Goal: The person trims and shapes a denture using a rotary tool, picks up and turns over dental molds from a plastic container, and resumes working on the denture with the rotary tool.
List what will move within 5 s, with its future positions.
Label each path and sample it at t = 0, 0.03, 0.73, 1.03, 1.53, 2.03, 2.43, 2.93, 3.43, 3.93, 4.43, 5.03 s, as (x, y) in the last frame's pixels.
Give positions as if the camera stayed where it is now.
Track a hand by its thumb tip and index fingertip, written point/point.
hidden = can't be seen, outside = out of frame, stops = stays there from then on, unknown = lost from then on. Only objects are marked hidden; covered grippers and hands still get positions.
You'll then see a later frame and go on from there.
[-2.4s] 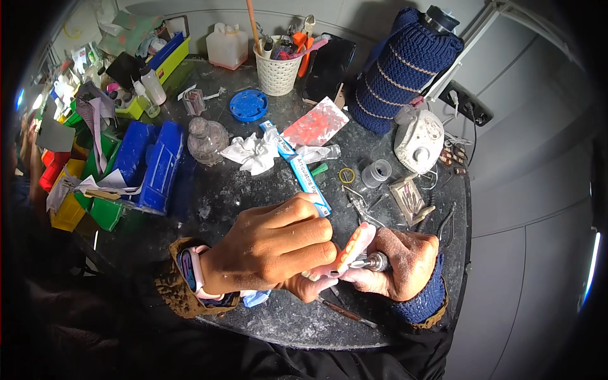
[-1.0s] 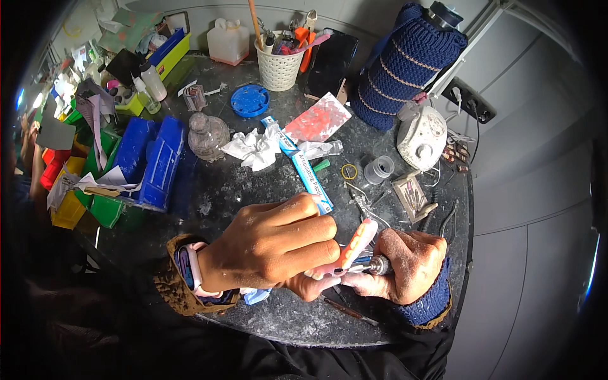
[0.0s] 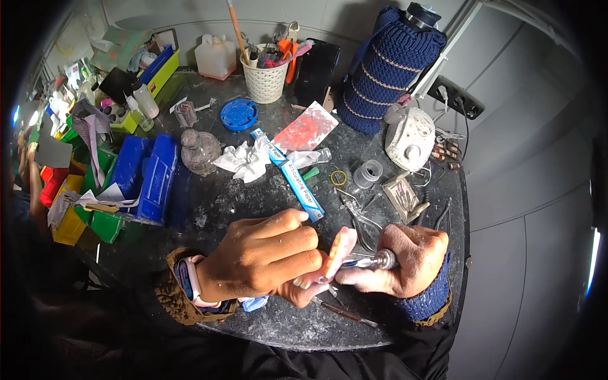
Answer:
pink denture with white teeth: (334, 257) (334, 258) (332, 263) (334, 263) (333, 263) (344, 265) (337, 264) (349, 268) (338, 265) (338, 265) (340, 266) (344, 269)
left hand: (315, 276)/(306, 266) (315, 276)/(306, 265) (307, 267)/(303, 263) (307, 265)/(304, 264) (310, 262)/(305, 264) (312, 269)/(308, 264) (313, 277)/(308, 263) (315, 272)/(310, 267) (320, 278)/(301, 266) (314, 278)/(305, 265) (322, 284)/(300, 270) (321, 276)/(304, 272)
right hand: (332, 289)/(385, 259) (334, 284)/(388, 255) (336, 275)/(385, 246) (334, 270)/(387, 250) (336, 267)/(390, 252) (340, 275)/(387, 248) (339, 273)/(385, 248) (348, 275)/(390, 246) (342, 275)/(383, 247) (337, 281)/(379, 251) (337, 281)/(378, 250) (339, 290)/(379, 253)

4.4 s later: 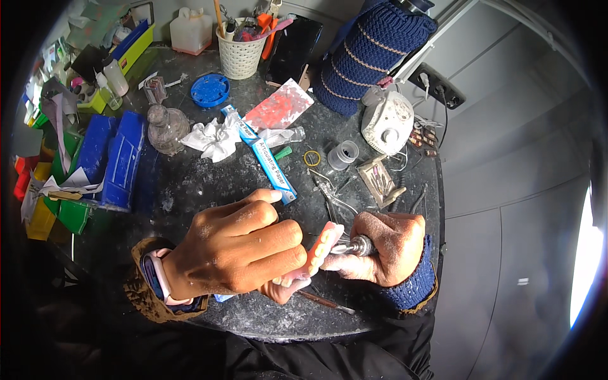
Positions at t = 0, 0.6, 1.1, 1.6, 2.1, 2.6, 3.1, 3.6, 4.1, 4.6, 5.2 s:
left hand: (301, 272)/(276, 257) (299, 264)/(282, 259) (304, 267)/(282, 257) (311, 284)/(286, 252) (304, 278)/(285, 253) (295, 263)/(286, 256) (297, 264)/(288, 253) (297, 266)/(287, 253) (294, 263)/(282, 255) (305, 271)/(288, 256) (290, 258)/(282, 255)
right hand: (316, 269)/(358, 236) (318, 278)/(360, 238) (315, 279)/(359, 241) (316, 273)/(359, 243) (315, 273)/(359, 241) (325, 262)/(374, 232) (327, 263)/(374, 232) (324, 259)/(377, 235) (318, 264)/(366, 232) (326, 269)/(374, 235) (319, 258)/(374, 237)

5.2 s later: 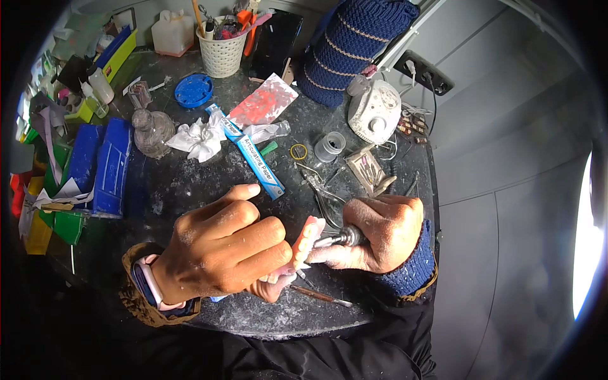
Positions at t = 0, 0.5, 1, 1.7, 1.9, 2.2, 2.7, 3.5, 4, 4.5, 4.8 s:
pink denture with white teeth: (302, 247) (309, 254) (282, 238) (300, 283) (295, 280) (292, 277) stops
rotary tool handpiece: (351, 236) (378, 244) (368, 269) (352, 259) (346, 261) (342, 260) (340, 262) (341, 256) (340, 260) (338, 255) (339, 261)
left hand: (276, 254)/(268, 251) (285, 271)/(276, 252) (274, 243)/(284, 172) (287, 286)/(292, 249) (281, 284)/(289, 247) (275, 267)/(290, 239) (272, 258)/(290, 238) (276, 270)/(289, 238) stops
right hand: (307, 253)/(363, 228) (320, 254)/(311, 218) (311, 269)/(308, 235) (317, 303)/(352, 240) (311, 301)/(352, 242) (310, 307)/(348, 241) (303, 298)/(347, 242) (318, 286)/(343, 232) (301, 291)/(344, 236) stops

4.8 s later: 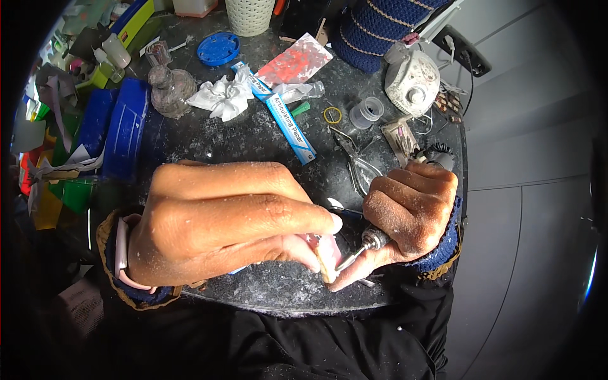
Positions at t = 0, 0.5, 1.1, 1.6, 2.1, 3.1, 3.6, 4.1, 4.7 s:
left hand: (312, 249)/(333, 212) (308, 250)/(331, 213) (316, 253)/(334, 212) (310, 254)/(332, 218) (310, 265)/(330, 230) (310, 267)/(329, 233) (308, 264)/(328, 231) (309, 260)/(323, 239) (310, 264)/(325, 244)
right hand: (333, 272)/(381, 212) (332, 275)/(383, 213) (351, 254)/(393, 208) (333, 265)/(392, 207) (329, 270)/(390, 213) (329, 271)/(387, 213) (329, 270)/(386, 211) stops

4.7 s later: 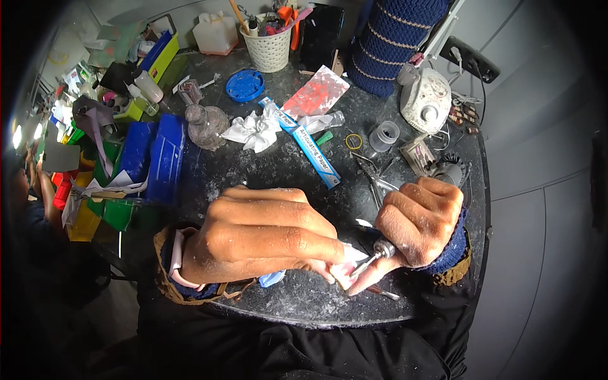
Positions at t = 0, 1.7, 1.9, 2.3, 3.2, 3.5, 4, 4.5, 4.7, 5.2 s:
left hand: (328, 270)/(339, 251) (328, 276)/(311, 250) (329, 275)/(313, 251) (330, 276)/(306, 253) (332, 279)/(309, 262) (333, 270)/(313, 265) (330, 285)/(315, 267) (331, 278)/(311, 261) (331, 283)/(307, 260) (331, 288)/(306, 265)

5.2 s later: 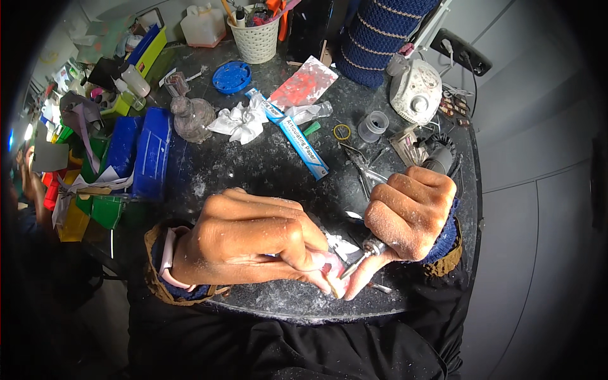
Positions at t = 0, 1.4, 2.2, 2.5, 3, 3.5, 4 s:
pink denture with white teeth: (330, 271) (348, 251) (331, 218) (324, 219) (321, 216) (320, 207) (312, 201)
rotary tool handpiece: (375, 245) (429, 254) (368, 235) (363, 242) (369, 238) (368, 231) (365, 225)
left hand: (321, 282)/(293, 258) (314, 255)/(333, 185) (322, 252)/(313, 178) (322, 253)/(305, 176) (326, 246)/(286, 180) (324, 241)/(287, 184) (320, 232)/(287, 185)
right hand: (343, 273)/(387, 217) (366, 247)/(363, 216) (318, 260)/(381, 223) (315, 255)/(384, 230) (321, 245)/(387, 225) (328, 235)/(389, 220) (324, 226)/(384, 214)

